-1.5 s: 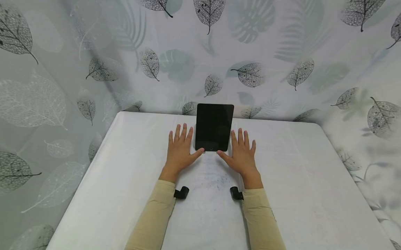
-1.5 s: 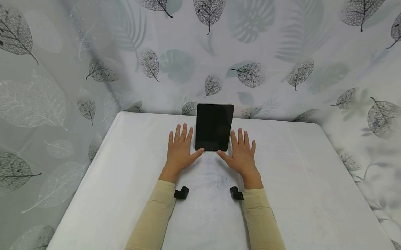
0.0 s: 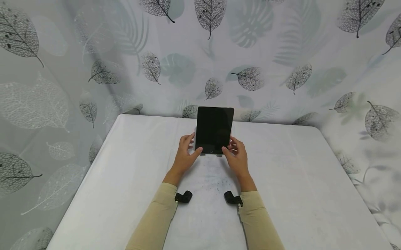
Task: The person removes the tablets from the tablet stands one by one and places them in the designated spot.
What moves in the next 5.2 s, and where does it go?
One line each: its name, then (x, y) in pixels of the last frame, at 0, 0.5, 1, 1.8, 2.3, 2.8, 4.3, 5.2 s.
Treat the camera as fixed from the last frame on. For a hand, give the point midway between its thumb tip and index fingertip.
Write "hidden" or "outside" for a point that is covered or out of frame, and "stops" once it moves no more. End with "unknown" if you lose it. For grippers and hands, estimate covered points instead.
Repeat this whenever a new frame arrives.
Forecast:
black tablet: (214, 130) (214, 130) (214, 130) (214, 131) (213, 129) (215, 127) (241, 124) (258, 127)
left hand: (200, 140) (201, 141) (198, 142) (199, 143) (200, 142) (201, 141) (225, 136) (242, 137)
right hand: (228, 142) (229, 145) (227, 148) (227, 149) (229, 147) (232, 144) (258, 139) (275, 142)

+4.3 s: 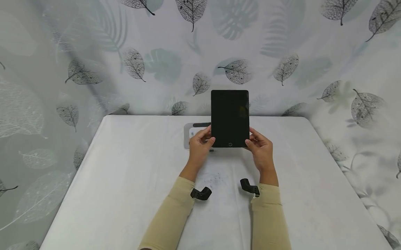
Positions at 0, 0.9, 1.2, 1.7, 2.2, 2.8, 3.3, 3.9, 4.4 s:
black tablet: (230, 119) (247, 121) (250, 123) (251, 129) (249, 133) (248, 138) stops
left hand: (215, 132) (231, 132) (235, 134) (236, 139) (236, 144) (236, 146) (235, 145) (237, 146) (236, 148)
right hand: (248, 134) (264, 136) (267, 138) (267, 143) (267, 146) stops

